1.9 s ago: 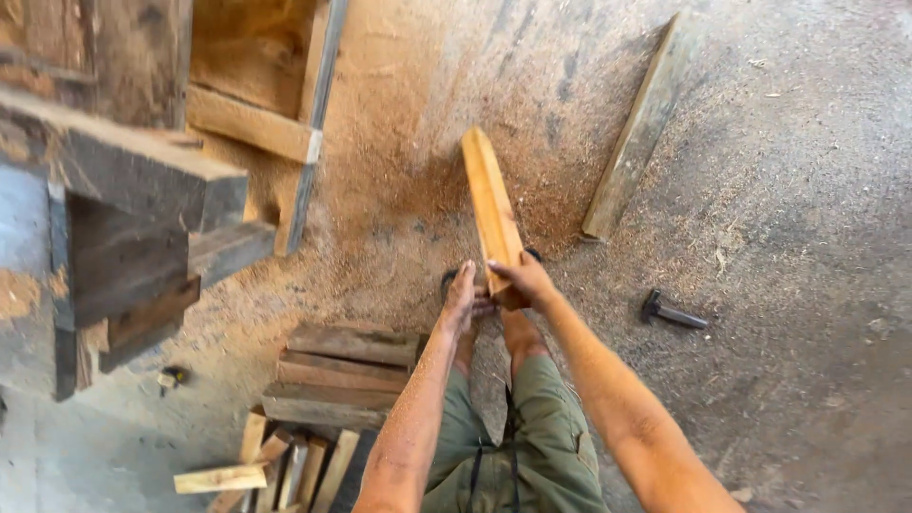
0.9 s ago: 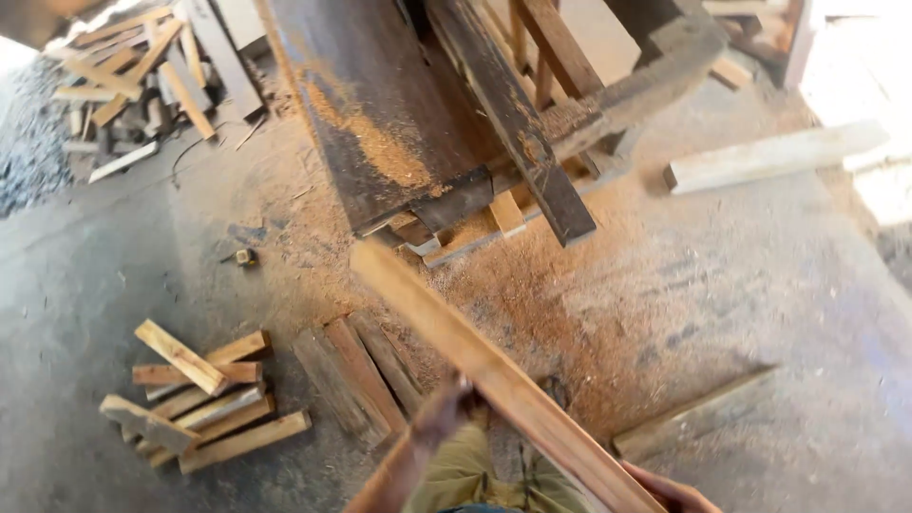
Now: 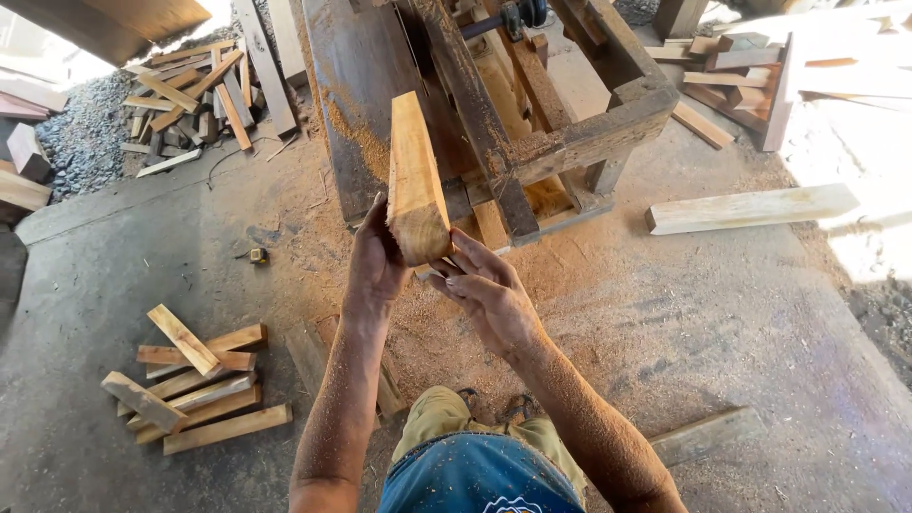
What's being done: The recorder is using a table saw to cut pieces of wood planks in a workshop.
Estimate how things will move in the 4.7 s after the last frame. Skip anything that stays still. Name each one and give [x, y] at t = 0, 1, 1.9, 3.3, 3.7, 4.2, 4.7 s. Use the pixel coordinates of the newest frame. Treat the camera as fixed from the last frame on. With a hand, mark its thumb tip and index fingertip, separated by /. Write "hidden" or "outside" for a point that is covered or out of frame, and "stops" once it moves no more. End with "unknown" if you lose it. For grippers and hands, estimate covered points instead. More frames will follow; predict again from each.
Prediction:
yellow wooden plank with a dark, red-stained face: [415, 174] [404, 160] [362, 127] [414, 151] [414, 140] [415, 132] [415, 118]
left hand: [381, 203]/[400, 195] [374, 151]/[365, 133] [367, 146]/[320, 106] [420, 220]/[422, 222] [422, 210]/[419, 211] [423, 196]/[420, 198] [423, 180]/[418, 186]
right hand: [455, 281]/[453, 233] [402, 267]/[422, 194] [421, 251]/[428, 208] [436, 252]/[457, 240] [438, 242]/[458, 234] [440, 231]/[459, 224] [438, 218]/[460, 213]

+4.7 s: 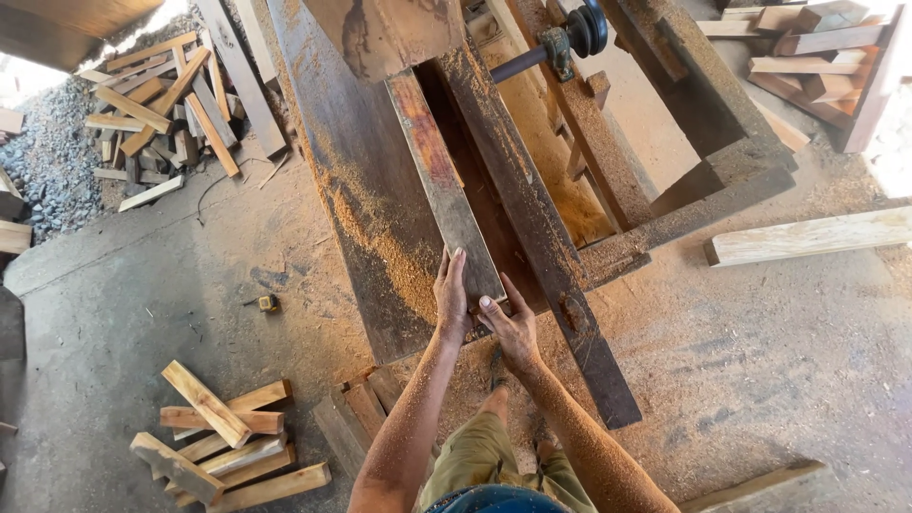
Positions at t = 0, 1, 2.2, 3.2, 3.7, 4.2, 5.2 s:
yellow wooden plank with a dark, red-stained face: [437, 168] [420, 117] [457, 185] [452, 186] [440, 156] [427, 129] [424, 205]
left hand: [459, 254]/[448, 246] [434, 185]/[429, 185] [484, 287]/[471, 279] [477, 282]/[465, 274] [461, 246]/[451, 242] [443, 214]/[439, 214] [446, 289]/[449, 287]
right hand: [485, 303]/[504, 277] [459, 229]/[483, 229] [520, 335]/[536, 321] [511, 326]/[531, 315] [491, 290]/[515, 282] [473, 254]/[495, 251] [500, 368]/[513, 343]

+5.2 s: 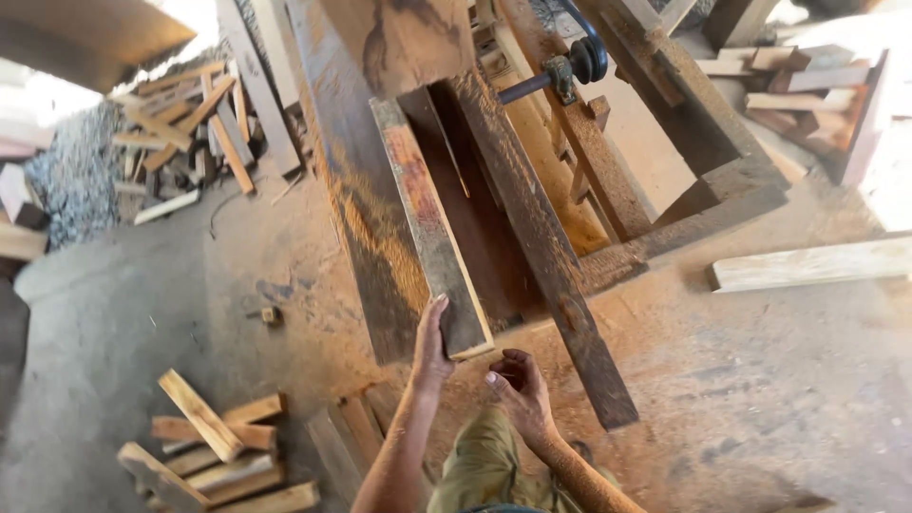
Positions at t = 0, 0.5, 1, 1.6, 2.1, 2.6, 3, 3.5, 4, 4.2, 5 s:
yellow wooden plank with a dark, red-stained face: [426, 221] [413, 310] [430, 315] [408, 296] [429, 300] [455, 271] [452, 236] [454, 233] [455, 226] [456, 220] [447, 193]
left hand: [445, 300]/[449, 300] [380, 334]/[429, 325] [383, 329]/[429, 311] [344, 309]/[405, 275] [390, 336]/[440, 314] [481, 364]/[465, 333] [473, 328]/[460, 313] [476, 325]/[460, 308] [476, 314]/[460, 298] [475, 307]/[460, 291] [468, 275]/[452, 265]
right hand: [496, 376]/[509, 353] [477, 467]/[476, 399] [487, 467]/[487, 397] [484, 483]/[482, 416] [505, 465]/[495, 402] [514, 406]/[506, 397] [509, 380]/[509, 385] [512, 377]/[506, 375] [511, 365]/[508, 373] [510, 355]/[506, 363] [495, 321]/[496, 328]

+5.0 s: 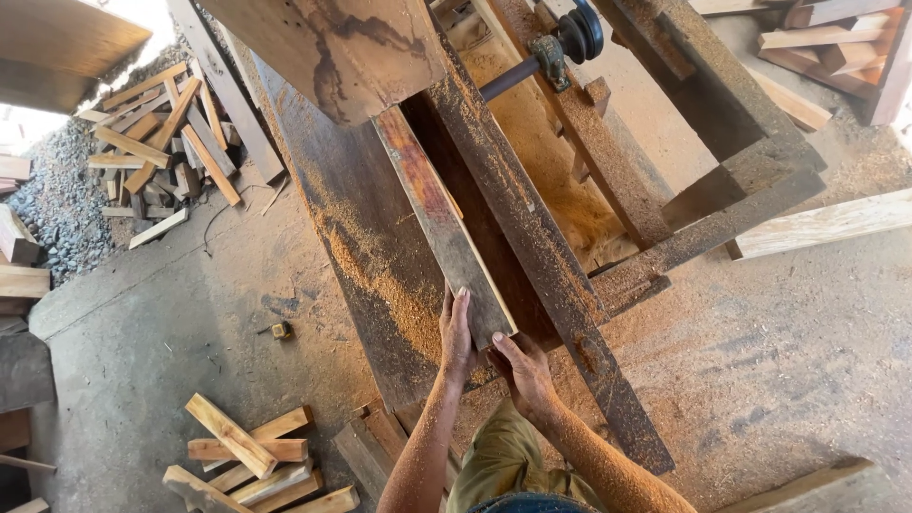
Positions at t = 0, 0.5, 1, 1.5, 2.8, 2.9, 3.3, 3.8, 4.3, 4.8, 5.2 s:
yellow wooden plank with a dark, red-stained face: [433, 202] [415, 186] [410, 168] [409, 157] [396, 161] [396, 161] [398, 163] [396, 167] [383, 211] [400, 290] [399, 314]
left hand: [465, 292]/[447, 276] [446, 269]/[432, 256] [434, 250]/[428, 248] [426, 237]/[429, 236] [415, 215]/[407, 209] [412, 213]/[406, 208] [406, 204]/[403, 198] [388, 176]/[389, 176] [377, 275]/[408, 254] [395, 351]/[440, 314] [392, 360]/[438, 321]
right hand: [498, 339]/[500, 341] [478, 314]/[490, 325] [466, 295]/[486, 300] [459, 282]/[469, 284] [459, 325]/[469, 312] [459, 325]/[471, 313] [459, 327]/[471, 315] [459, 325]/[469, 311] [488, 361]/[492, 347] [559, 450]/[554, 419] [582, 452]/[574, 425]

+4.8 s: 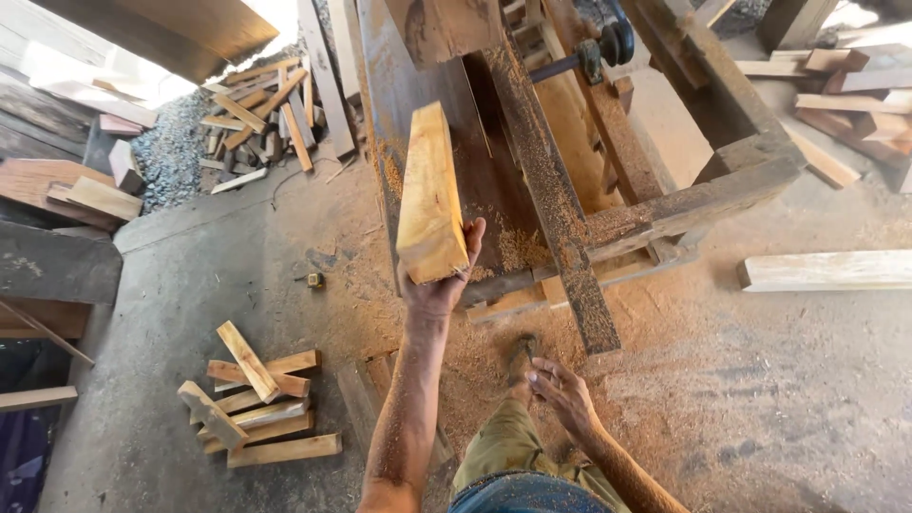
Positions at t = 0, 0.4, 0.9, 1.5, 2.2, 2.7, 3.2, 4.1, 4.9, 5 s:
yellow wooden plank with a dark, red-stained face: [429, 192] [424, 202] [439, 209] [539, 324] [536, 282] [533, 273] [533, 271] [530, 277] [528, 269] [529, 269]
left hand: [414, 242]/[455, 221] [410, 240]/[452, 216] [425, 253]/[457, 235] [529, 290]/[501, 271] [522, 225]/[499, 214] [520, 218]/[497, 208] [518, 216]/[497, 203] stops
right hand: [532, 375]/[536, 361] [552, 384]/[552, 370] [545, 382]/[546, 366] [578, 479]/[578, 458] [583, 413]/[584, 411] [579, 402]/[582, 403] [576, 399]/[582, 400] [578, 418]/[585, 416] [571, 424]/[582, 413] [580, 421]/[580, 409]

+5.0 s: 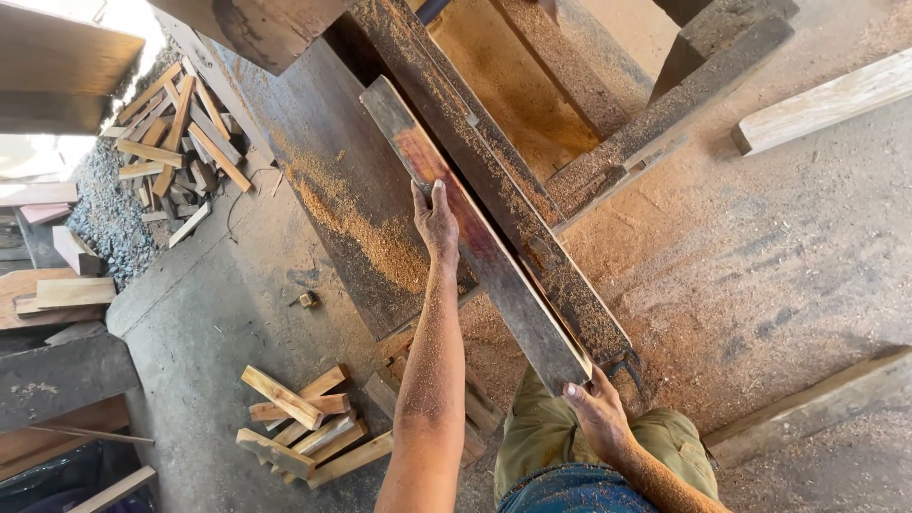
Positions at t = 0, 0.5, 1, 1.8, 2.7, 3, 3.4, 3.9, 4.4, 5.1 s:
yellow wooden plank with a dark, red-stained face: [475, 235] [473, 236] [469, 229] [467, 220] [458, 215] [447, 222] [437, 192] [451, 186] [431, 196] [454, 198]
left hand: [438, 184]/[414, 173] [436, 182]/[412, 176] [430, 173]/[403, 169] [426, 165]/[399, 164] [419, 160]/[394, 156] [410, 159]/[388, 159] [430, 193]/[431, 194] [436, 185]/[432, 187] [424, 193]/[419, 189] [441, 180]/[446, 181]
right hand: [574, 386]/[575, 358] [575, 385]/[572, 355] [567, 375]/[563, 347] [563, 352]/[569, 339] [555, 350]/[557, 338] [552, 354]/[551, 329] [551, 360]/[537, 320] [539, 369]/[542, 320] [521, 356]/[520, 329] [544, 336]/[547, 317]

